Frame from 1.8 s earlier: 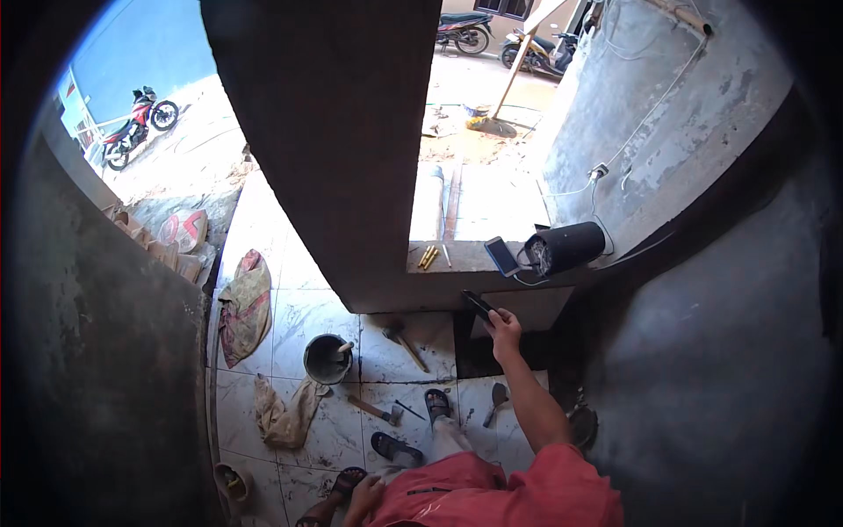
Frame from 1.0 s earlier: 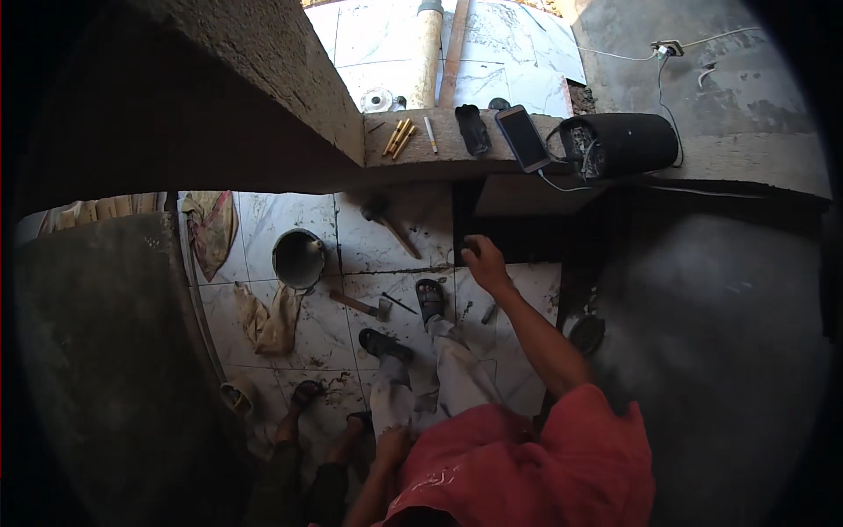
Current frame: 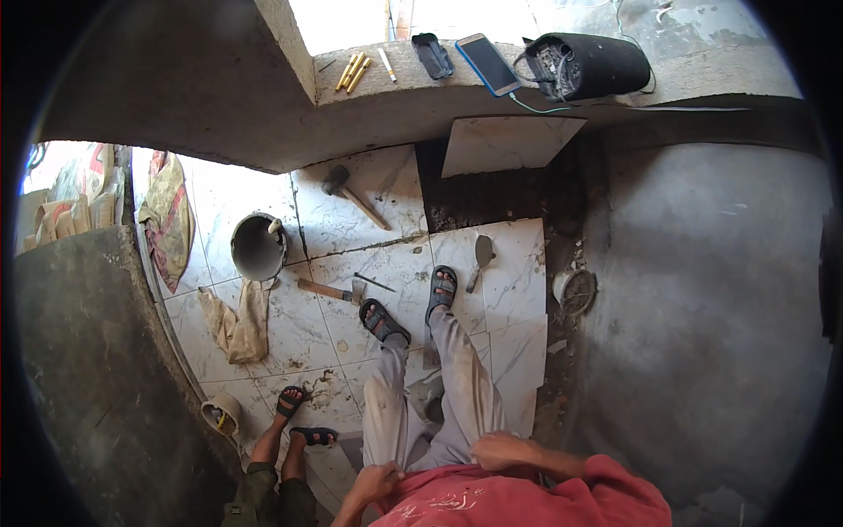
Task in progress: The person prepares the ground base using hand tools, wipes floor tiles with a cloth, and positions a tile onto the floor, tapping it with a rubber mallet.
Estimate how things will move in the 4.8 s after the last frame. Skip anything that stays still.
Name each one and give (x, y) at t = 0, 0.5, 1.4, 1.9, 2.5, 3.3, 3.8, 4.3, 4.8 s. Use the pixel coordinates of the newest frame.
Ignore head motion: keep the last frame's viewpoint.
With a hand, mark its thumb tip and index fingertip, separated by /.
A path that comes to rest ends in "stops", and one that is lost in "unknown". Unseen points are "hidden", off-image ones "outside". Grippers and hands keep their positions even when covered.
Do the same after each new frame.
rounded metal trowel: (482, 258) (482, 258) (430, 176) (428, 167) (435, 174) (472, 218) (471, 213) (441, 198) (436, 220)
left hand: (401, 473)/(401, 473) (410, 287)/(405, 277) (385, 234)/(381, 206) (383, 236)/(378, 209) stops
right hand: (477, 455)/(480, 453) (493, 253)/(488, 252) (434, 200)/(441, 194) (435, 185)/(441, 178) (443, 194)/(448, 187) (484, 241)/(488, 231) (479, 228)/(486, 222) (452, 212)/(458, 207) (445, 233)/(454, 231)

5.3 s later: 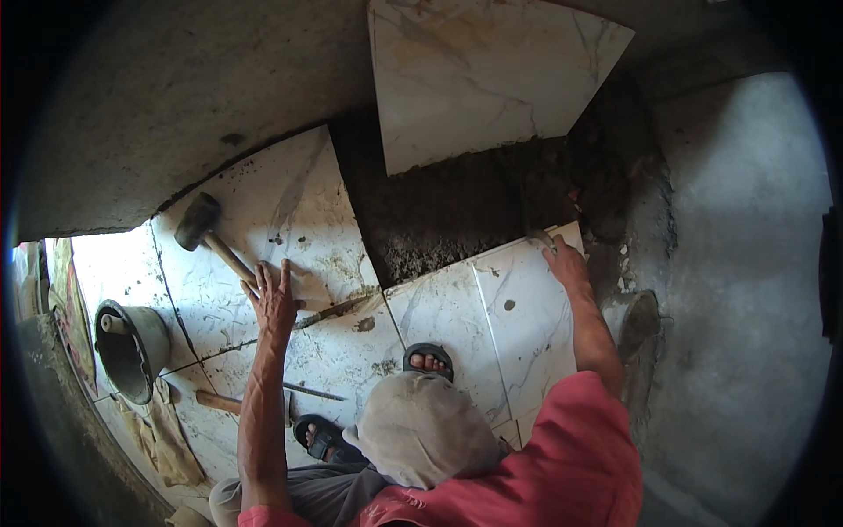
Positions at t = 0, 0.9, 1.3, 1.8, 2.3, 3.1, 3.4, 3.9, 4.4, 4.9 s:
rounded metal trowel: (524, 224) (546, 230) (563, 211) (593, 237) (556, 160) (599, 250) (439, 232) (527, 295) (541, 292) (462, 287)
right hand: (543, 250)/(555, 241) (559, 254)/(568, 243) (559, 233)/(566, 236) (584, 263)/(593, 257) (546, 193)/(551, 189) (595, 267)/(597, 261) (467, 281)/(476, 258) (520, 337)/(528, 329) (525, 319)/(539, 307) (470, 328)/(476, 307)

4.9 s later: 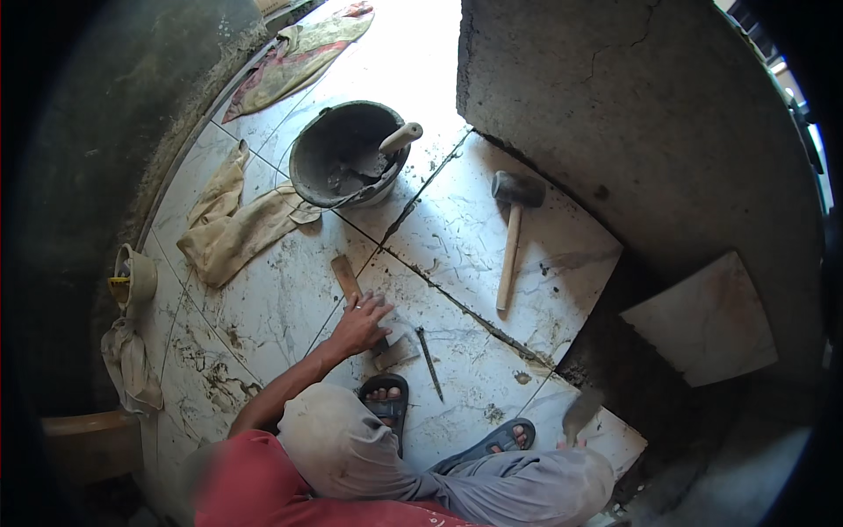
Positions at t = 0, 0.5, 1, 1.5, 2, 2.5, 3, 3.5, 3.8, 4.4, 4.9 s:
rounded metal trowel: (580, 416) (422, 254) (415, 277) (411, 275) (477, 319) (539, 359) (554, 371) (608, 413) (519, 348) (519, 352) (638, 372)
left hand: (389, 333)/(392, 307) (394, 312)/(387, 289) (416, 308)/(412, 285) (392, 281)/(389, 257) (378, 263)/(391, 242) (378, 263)/(392, 246) (380, 264)/(391, 245) (380, 266)/(390, 246) (383, 265)/(394, 247) (381, 262)/(393, 247) (416, 276)/(425, 259)
right hand: (557, 443)/(570, 435) (465, 299)/(470, 277) (428, 335)/(443, 301) (419, 323)/(434, 293) (489, 374)/(501, 341) (558, 417)/(568, 383) (562, 429)/(575, 396) (610, 458)/(621, 450) (553, 399)/(548, 367) (557, 392)/(544, 367) (648, 417)/(656, 394)

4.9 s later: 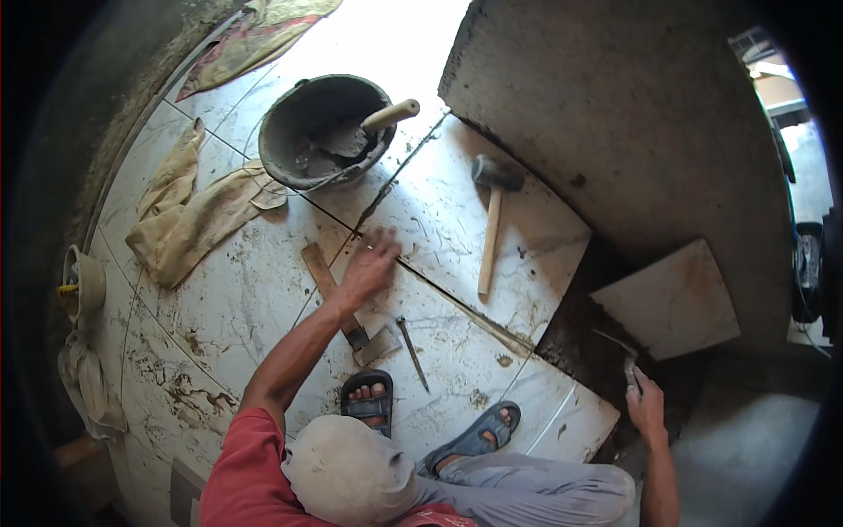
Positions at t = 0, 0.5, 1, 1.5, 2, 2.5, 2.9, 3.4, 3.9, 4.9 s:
rounded metal trowel: (620, 347) (453, 151) (397, 220) (425, 403) stops
mortar bucket with scoop: (327, 133) (327, 133) (327, 133) (327, 133) (317, 129) (373, 170) (471, 278) (244, 332) (201, 411) (201, 411)
beige cloth rag: (188, 217) (188, 217) (188, 217) (188, 217) (188, 217) (188, 217) (188, 217) (188, 217) (188, 217) (288, 194)
left hand: (390, 264)/(398, 246) (422, 279)/(422, 254) (418, 296)/(417, 272) (221, 227)/(192, 215) (281, 161)/(284, 159) (298, 224)/(300, 214) (380, 307)/(381, 301) (208, 401)/(215, 379) (182, 471)/(198, 475) (327, 219)/(321, 169)
right hand: (631, 387)/(635, 365) (467, 181)/(463, 173) (430, 264)/(425, 265) (470, 424)/(465, 414) (451, 422)/(449, 406) (461, 368)/(462, 344) (517, 385)/(521, 357) (541, 382)/(543, 366) (476, 366)/(473, 350) (469, 357)/(464, 343)

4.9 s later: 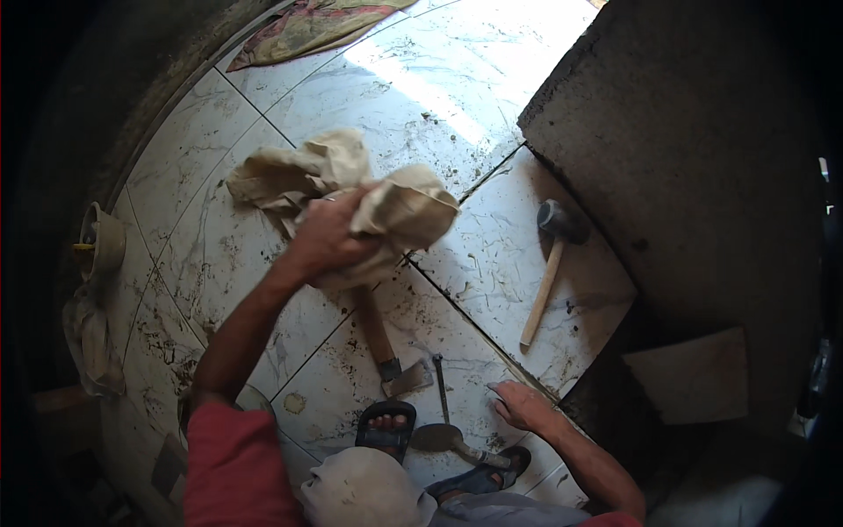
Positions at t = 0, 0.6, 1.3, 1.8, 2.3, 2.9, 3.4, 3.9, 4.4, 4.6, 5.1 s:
rubber mallet with wooden handle: (555, 254) (555, 254) (555, 254) (555, 254) (555, 254) (555, 254) (555, 254) (551, 255) (476, 239) (368, 189) (359, 177)
beige cloth rag: (340, 208) (408, 177) (440, 141) (449, 153) (409, 197) (401, 176) (241, 184) (419, 202) (198, 240) (197, 269) (388, 338)
hatchet with wooden handle: (379, 345) (379, 345) (379, 345) (379, 345) (383, 340) (355, 357) stops
left hand: (380, 244)/(382, 186) (494, 211)/(489, 179) (494, 177)/(498, 158) (487, 193)/(492, 168) (415, 267)/(431, 234) (435, 241)/(447, 205) (284, 159)/(265, 157) (440, 267)/(437, 230) (229, 239)/(217, 240) (226, 253)/(220, 255) (320, 312)/(361, 316)
right hand: (495, 402)/(493, 387) (451, 355)/(444, 335) (440, 350)/(437, 333) (438, 353)/(437, 334) (444, 350)/(442, 332) (452, 345)/(449, 330) (454, 352)/(452, 337) (497, 334)/(505, 316) (459, 299)/(478, 280) (375, 257)/(387, 236) (421, 334)/(425, 279)

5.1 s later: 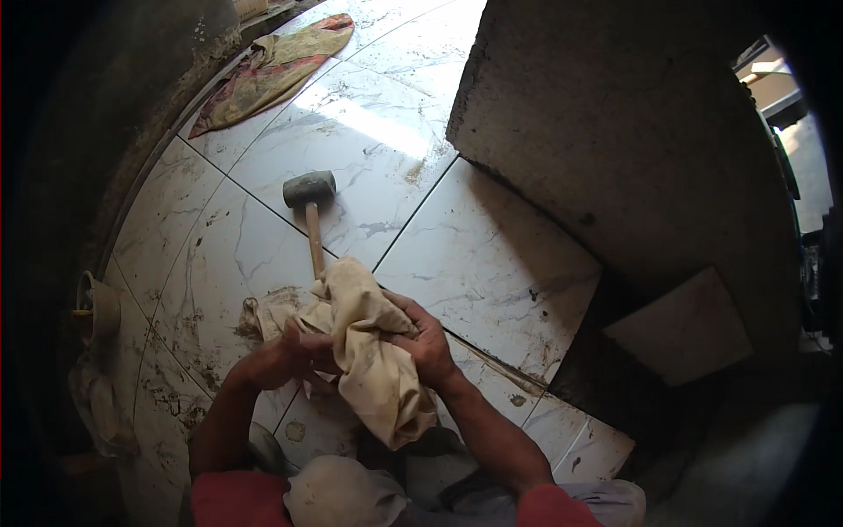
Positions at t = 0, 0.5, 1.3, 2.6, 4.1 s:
beige cloth rag: (362, 345) (407, 267) (411, 307) (545, 408) (506, 343)
left hand: (296, 324)/(338, 331) (343, 273)/(341, 247) (412, 390)/(413, 383) (454, 410)/(462, 382) (459, 449)/(478, 441)
right hand: (386, 334)/(383, 288) (452, 208)/(459, 179) (388, 285)/(389, 277) (585, 381)/(584, 376) (493, 357)/(496, 319)

